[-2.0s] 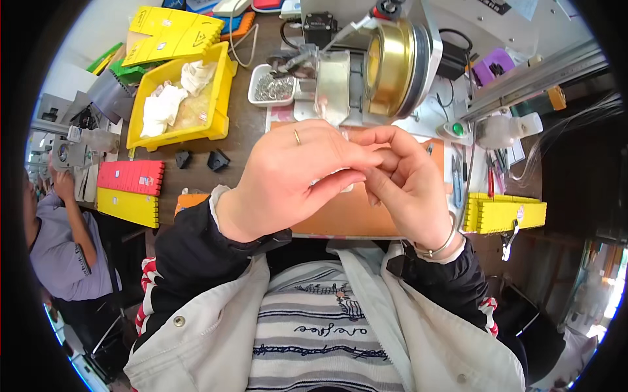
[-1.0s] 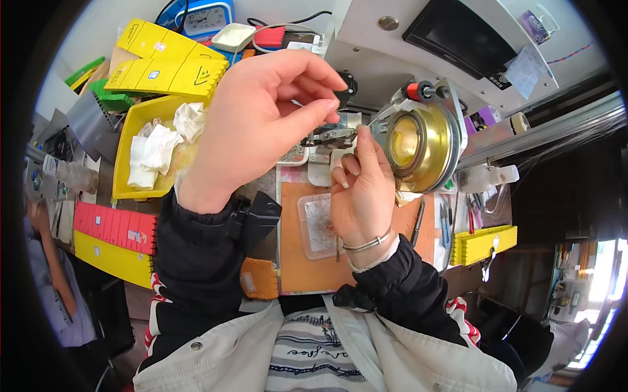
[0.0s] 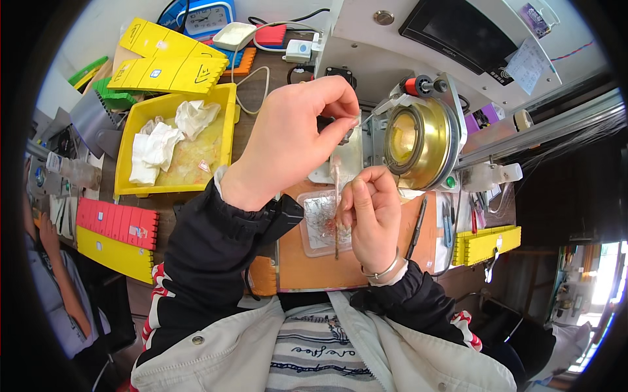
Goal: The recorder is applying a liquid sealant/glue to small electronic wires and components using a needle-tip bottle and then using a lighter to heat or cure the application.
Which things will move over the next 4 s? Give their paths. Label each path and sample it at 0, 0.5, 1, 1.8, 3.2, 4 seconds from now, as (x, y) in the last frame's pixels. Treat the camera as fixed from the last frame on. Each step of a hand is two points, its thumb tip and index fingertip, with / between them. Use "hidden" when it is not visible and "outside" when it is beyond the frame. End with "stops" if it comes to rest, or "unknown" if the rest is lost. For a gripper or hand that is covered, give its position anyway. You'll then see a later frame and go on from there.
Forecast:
left hand: (349, 121)/(349, 112) (348, 124)/(347, 117) (347, 124)/(351, 114) (322, 189)/(294, 113) (332, 131)/(329, 132) (286, 129)/(281, 134)
right hand: (356, 182)/(356, 182) (358, 158)/(355, 157) (361, 128)/(358, 133) (360, 132)/(359, 139) (334, 183)/(342, 164) (345, 175)/(342, 177)

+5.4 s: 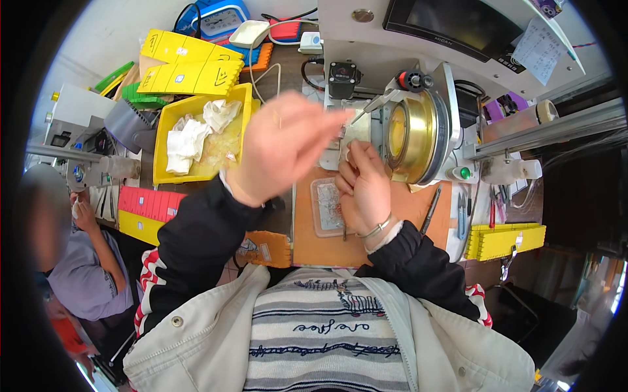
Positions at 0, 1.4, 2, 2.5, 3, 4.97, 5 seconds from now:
thin brush with pale tip: (344, 218) (344, 218) (353, 200) (369, 201) (395, 194) (346, 208) (346, 208)
left hand: (331, 130)/(344, 113) (347, 169)/(352, 162) (335, 152)/(337, 152) (336, 150)/(341, 151) (337, 155)/(339, 159) (325, 150)/(332, 155) (326, 150)/(332, 154)
right hand: (357, 140)/(353, 146) (353, 198)/(354, 204) (362, 204)/(351, 192) (368, 204)/(362, 193) (396, 215)/(390, 199) (448, 197)/(460, 172) (447, 197)/(461, 172)

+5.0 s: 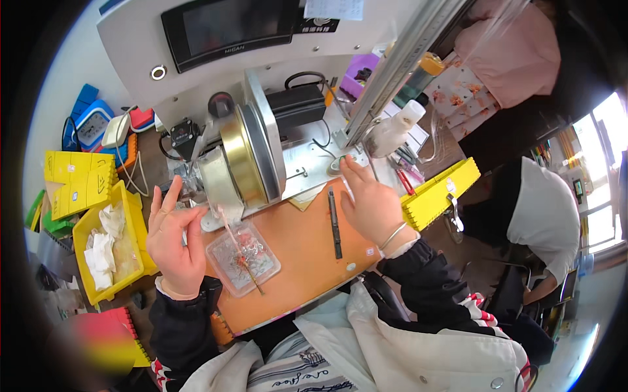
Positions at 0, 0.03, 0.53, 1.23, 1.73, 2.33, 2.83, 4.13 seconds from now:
left hand: (192, 214)/(197, 214) (193, 213)/(197, 214) (193, 212)/(197, 213) (193, 215)/(198, 217) (201, 217)/(201, 215) (208, 221)/(210, 214) stops
right hand: (347, 194)/(346, 164) (347, 196)/(347, 164) (337, 210)/(345, 172) (333, 215)/(334, 187) (340, 212)/(336, 185) (347, 212)/(348, 190) (347, 211)/(350, 201) (347, 210)/(349, 201)

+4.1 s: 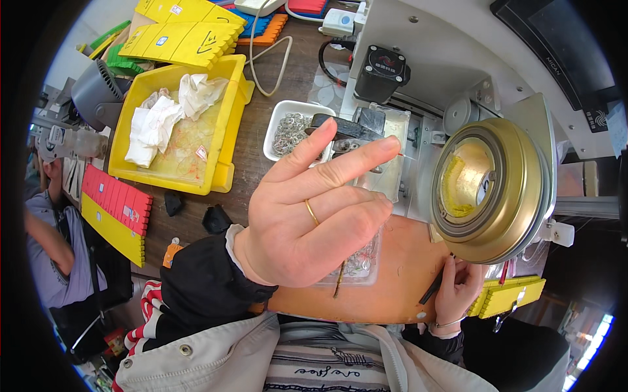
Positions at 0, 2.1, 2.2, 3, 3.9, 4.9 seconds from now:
black pen-shaped tool: (434, 285) (455, 289) (458, 295) (529, 311) (477, 275) (551, 339)
left hand: (362, 208)/(378, 208) (367, 183)/(374, 189) (368, 183)/(376, 188) (369, 185)/(373, 186) (365, 218)/(379, 216) (367, 234)/(381, 226)
right hand: (453, 258)/(462, 253) (461, 272)/(465, 253) (469, 275)/(470, 254) (535, 294)/(527, 279) (453, 208)/(471, 198) (559, 315)/(563, 305)

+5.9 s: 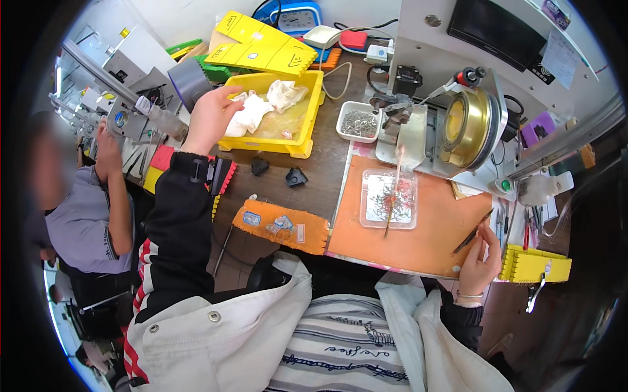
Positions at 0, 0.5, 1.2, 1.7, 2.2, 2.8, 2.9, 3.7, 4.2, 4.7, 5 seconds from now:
blue-handled thread snips: (504, 225) (504, 225) (504, 225) (522, 236) (439, 175) (423, 141) (422, 140) (423, 140) (423, 140) (447, 202) (506, 220)
left hand: (239, 101)/(240, 90) (246, 87)/(251, 78) (383, 65)/(385, 62) (384, 86)/(387, 75) (385, 104)/(382, 96) (409, 96)/(402, 97) (409, 96)/(403, 98) (409, 97)/(402, 98) (408, 98)/(402, 98) (409, 83)/(403, 84) (272, 57)/(274, 58)
right hand: (480, 238)/(483, 226) (480, 241)/(484, 234) (503, 240)/(510, 232) (526, 236)/(523, 229) (455, 158)/(425, 176) (437, 130)/(413, 141) (438, 129)/(412, 140) (437, 127)/(415, 144) (433, 127)/(418, 145) (458, 183)/(427, 193) (499, 234)/(496, 221)

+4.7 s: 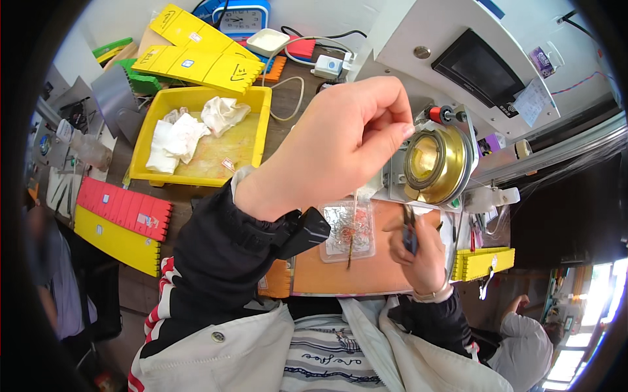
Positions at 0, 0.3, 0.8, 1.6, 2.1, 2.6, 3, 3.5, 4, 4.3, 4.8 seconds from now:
blue-handled thread snips: (409, 230) (455, 229) (447, 233) (447, 235) (447, 235) (447, 235) (447, 235) (447, 235) (447, 235) (447, 235) hidden
white needle-tip glue bottle: (506, 196) (506, 196) (506, 196) (506, 196) (506, 196) (506, 196) (506, 196) (506, 196) (505, 195) (525, 207) (472, 231)
left hand: (401, 131)/(395, 131) (239, 84)/(241, 86) (196, 124)/(194, 120) (332, 146)/(348, 161) (347, 124)/(345, 120) (373, 167)/(380, 162) (379, 199)/(385, 195) (381, 201)/(400, 196) (376, 199)/(385, 198) (377, 198)/(386, 195) (373, 202)/(384, 196)
right hand: (422, 214)/(391, 224) (451, 244)/(447, 232) (444, 233)/(452, 221) (377, 142)/(367, 143) (377, 140)/(370, 144) (379, 164)/(374, 170) (387, 188)/(379, 194) (415, 222)/(407, 220) (501, 200)/(507, 198) (523, 205)/(521, 206) (490, 256)/(484, 224)

